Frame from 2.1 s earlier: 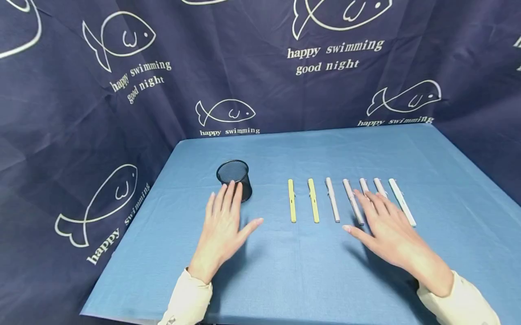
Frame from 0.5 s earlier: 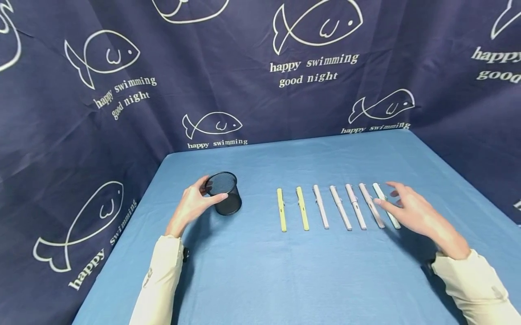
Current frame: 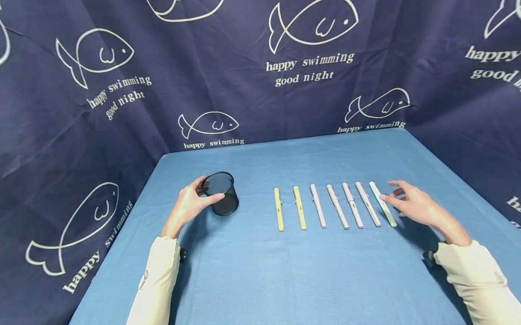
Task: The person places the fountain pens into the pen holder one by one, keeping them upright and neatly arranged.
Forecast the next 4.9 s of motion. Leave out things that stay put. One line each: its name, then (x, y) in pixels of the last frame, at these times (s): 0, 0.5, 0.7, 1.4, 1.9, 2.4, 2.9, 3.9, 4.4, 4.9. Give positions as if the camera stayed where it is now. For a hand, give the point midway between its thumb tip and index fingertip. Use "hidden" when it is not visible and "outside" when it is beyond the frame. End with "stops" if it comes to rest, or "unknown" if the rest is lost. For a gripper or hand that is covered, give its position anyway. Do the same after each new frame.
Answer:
white fountain pen: (383, 204) (383, 204) (383, 204) (383, 204) (383, 204) (380, 203) (380, 202) (381, 197) (374, 190) (368, 184)
right hand: (392, 190) (391, 188) (390, 187) (386, 187) (383, 187) (381, 189) (384, 190) (386, 181) (381, 174) (376, 168)

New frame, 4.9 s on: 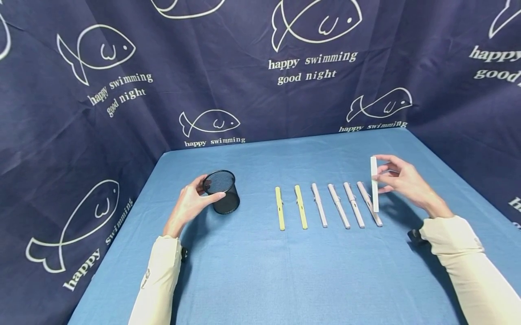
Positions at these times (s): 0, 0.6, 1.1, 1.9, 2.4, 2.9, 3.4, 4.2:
white fountain pen: (374, 183) (365, 179) (358, 175) (349, 175) (343, 175) (338, 175) (331, 175) (326, 175)
right hand: (379, 168) (369, 163) (361, 159) (355, 158) (349, 157) (343, 158) (336, 158) (330, 158)

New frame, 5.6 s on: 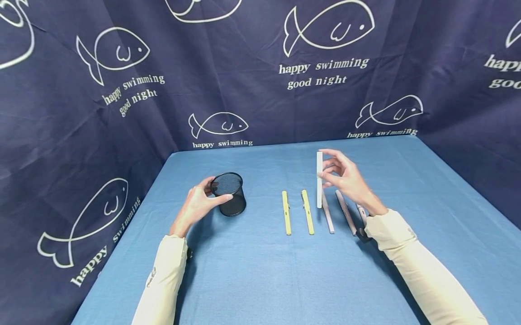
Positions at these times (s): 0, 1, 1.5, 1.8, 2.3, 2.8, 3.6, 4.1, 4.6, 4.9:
white fountain pen: (319, 180) (311, 179) (307, 178) (304, 179) (299, 178) (293, 179) (284, 178) (280, 178) (277, 178) (275, 178)
right hand: (325, 162) (317, 162) (313, 162) (310, 162) (304, 162) (298, 162) (289, 162) (285, 161) (282, 162) (279, 162)

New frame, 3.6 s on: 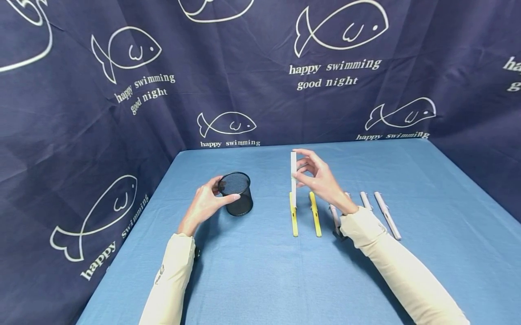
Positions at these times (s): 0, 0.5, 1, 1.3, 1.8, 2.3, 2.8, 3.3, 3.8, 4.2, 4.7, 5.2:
white fountain pen: (293, 179) (289, 179) (286, 179) (284, 179) (280, 178) (276, 177) (273, 177) (268, 177) (264, 177) (261, 176) (258, 174) (256, 173)
right hand: (298, 163) (294, 162) (290, 163) (288, 162) (284, 162) (281, 161) (278, 160) (273, 161) (268, 160) (265, 159) (262, 157) (261, 156)

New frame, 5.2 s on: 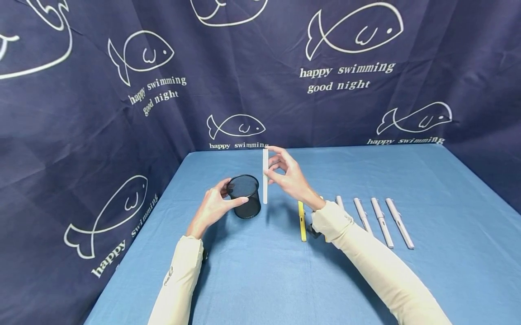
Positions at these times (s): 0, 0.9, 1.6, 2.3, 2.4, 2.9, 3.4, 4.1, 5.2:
white fountain pen: (265, 176) (261, 171) (258, 167) (256, 167) (255, 166) (254, 169) (254, 171) (250, 191) (250, 191)
right hand: (270, 159) (265, 154) (263, 151) (260, 150) (260, 150) (258, 152) (258, 156) (258, 158) (271, 159)

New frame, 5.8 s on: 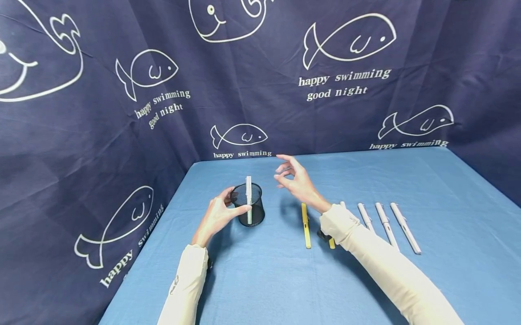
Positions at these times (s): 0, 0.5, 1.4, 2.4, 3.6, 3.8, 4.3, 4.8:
right hand: (280, 166) (289, 166) (306, 163) (315, 165) (330, 164) (333, 164) (340, 165) (347, 166)

